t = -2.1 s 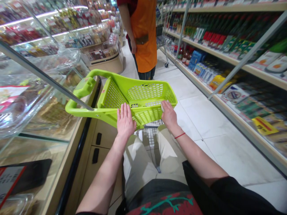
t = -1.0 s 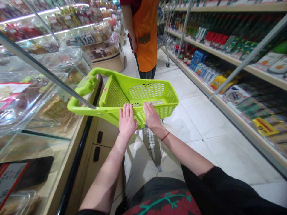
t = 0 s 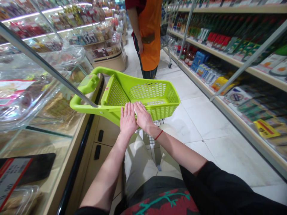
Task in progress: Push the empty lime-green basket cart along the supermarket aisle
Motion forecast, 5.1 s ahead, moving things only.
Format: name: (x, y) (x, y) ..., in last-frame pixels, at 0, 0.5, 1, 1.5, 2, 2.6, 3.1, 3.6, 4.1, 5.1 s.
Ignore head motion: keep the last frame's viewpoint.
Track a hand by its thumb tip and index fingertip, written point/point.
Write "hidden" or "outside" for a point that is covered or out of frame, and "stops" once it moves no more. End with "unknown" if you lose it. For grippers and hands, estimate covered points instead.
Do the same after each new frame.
small white wipe: (135, 109) (158, 107) (131, 108) (145, 107) (144, 107) (143, 107) (133, 108) (140, 107) (123, 108) (118, 108)
left hand: (137, 119)/(132, 104) (135, 120)/(132, 104) (128, 120)/(123, 104) (129, 120)/(124, 104) (129, 117)/(124, 104) (128, 120)/(123, 104) (128, 120)/(123, 105) (124, 121)/(118, 105) (121, 121)/(113, 105) (120, 120)/(113, 105)
right hand: (139, 115)/(134, 103) (162, 113)/(156, 102) (136, 116)/(130, 104) (149, 113)/(143, 103) (129, 113)/(123, 103) (147, 112)/(141, 102) (139, 113)/(130, 104) (145, 112)/(138, 103) (130, 113)/(120, 104) (123, 112)/(114, 104)

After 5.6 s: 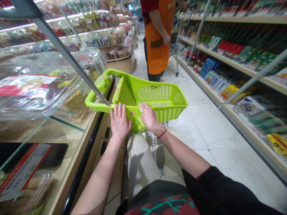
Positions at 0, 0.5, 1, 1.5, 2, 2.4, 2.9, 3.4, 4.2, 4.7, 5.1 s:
small white wipe: (141, 108) (131, 108) (131, 108) (144, 108) (127, 108) (145, 108) (127, 108) (153, 108) (153, 107) (135, 108) (148, 107)
right hand: (145, 112)/(139, 104) (137, 112)/(129, 104) (135, 111)/(129, 103) (147, 112)/(141, 104) (131, 112)/(125, 103) (150, 113)/(142, 104) (132, 112)/(125, 103) (156, 112)/(150, 104) (156, 111)/(150, 104) (140, 112)/(133, 103) (152, 112)/(145, 104)

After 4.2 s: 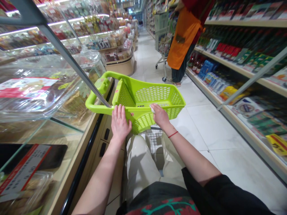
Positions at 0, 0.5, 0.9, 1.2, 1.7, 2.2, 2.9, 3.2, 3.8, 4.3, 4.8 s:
small white wipe: (152, 109) (134, 109) (147, 109) (152, 109) (148, 109) (152, 109) (167, 107) (150, 109) (164, 107) (163, 107) (156, 108)
left hand: (129, 120)/(123, 106) (130, 120)/(124, 105) (129, 120)/(123, 105) (131, 120)/(124, 105) (131, 120)/(125, 105) (140, 121)/(137, 105) (145, 121)/(143, 107) (145, 121)/(144, 107) (146, 121)/(145, 107) stops
right hand: (155, 112)/(149, 105) (139, 113)/(132, 104) (151, 113)/(144, 105) (155, 112)/(150, 105) (152, 114)/(145, 105) (154, 113)/(150, 105) (170, 112)/(164, 104) (153, 113)/(148, 105) (166, 111)/(162, 103) (167, 112)/(161, 104) (158, 113)/(153, 104)

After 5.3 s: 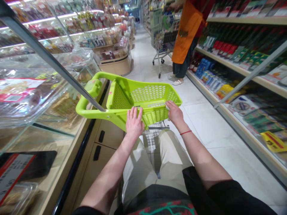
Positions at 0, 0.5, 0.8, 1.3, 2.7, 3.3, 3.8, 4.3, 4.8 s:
small white wipe: (167, 106) (151, 109) (165, 107) (149, 109) (173, 105) (166, 107) (163, 106) (175, 105) (176, 106)
left hand: (141, 122)/(141, 108) (141, 122)/(141, 109) (141, 122)/(142, 108) (142, 122)/(142, 109) (145, 122)/(143, 107) (157, 120)/(157, 106) stops
right hand: (170, 111)/(164, 102) (155, 116)/(148, 106) (170, 113)/(163, 103) (153, 115)/(147, 106) (176, 109)/(172, 101) (169, 111)/(163, 102) (167, 112)/(161, 103) (177, 107)/(173, 101) (178, 108)/(174, 102)

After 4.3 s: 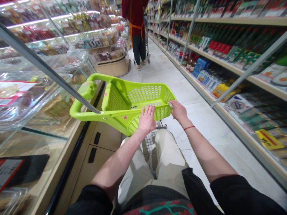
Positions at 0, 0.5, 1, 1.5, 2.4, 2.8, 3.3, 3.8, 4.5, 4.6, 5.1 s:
lime-green basket cart: (132, 104) (134, 102) (137, 99) (139, 96) (138, 94) (136, 95) (137, 94) stops
small white wipe: (170, 105) (172, 106) (175, 108) (173, 113) (164, 114) (161, 117) (154, 117) (132, 120) (152, 116) (145, 118) (146, 117)
left hand: (153, 120)/(154, 107) (153, 120)/(154, 106) (150, 119)/(153, 106) (145, 117)/(149, 106) (148, 126)/(147, 115) (142, 126)/(137, 117) (136, 129)/(136, 119) (136, 130)/(133, 118) (137, 131)/(132, 117) stops
right hand: (173, 107)/(168, 102) (174, 108)/(169, 103) (178, 111)/(173, 105) (175, 117)/(170, 109) (169, 116)/(161, 112) (164, 118)/(158, 114) (156, 119)/(152, 115) (135, 124)/(129, 116) (156, 119)/(150, 113) (148, 122)/(142, 116) (150, 120)/(144, 116)

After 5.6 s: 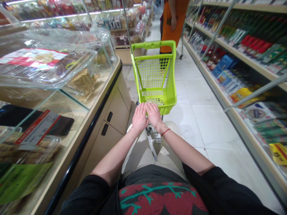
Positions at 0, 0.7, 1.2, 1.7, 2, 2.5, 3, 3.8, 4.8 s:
small white wipe: (157, 106) (155, 106) (165, 106) (148, 108) (162, 106) (163, 106) (163, 106) (167, 105) (162, 106)
right hand: (147, 110)/(143, 105) (157, 110)/(152, 103) (169, 111)/(163, 103) (150, 113)/(144, 106) (167, 112)/(161, 104) (148, 113)/(143, 106) (167, 113)/(161, 104) (171, 110)/(165, 103) (166, 111)/(161, 104)

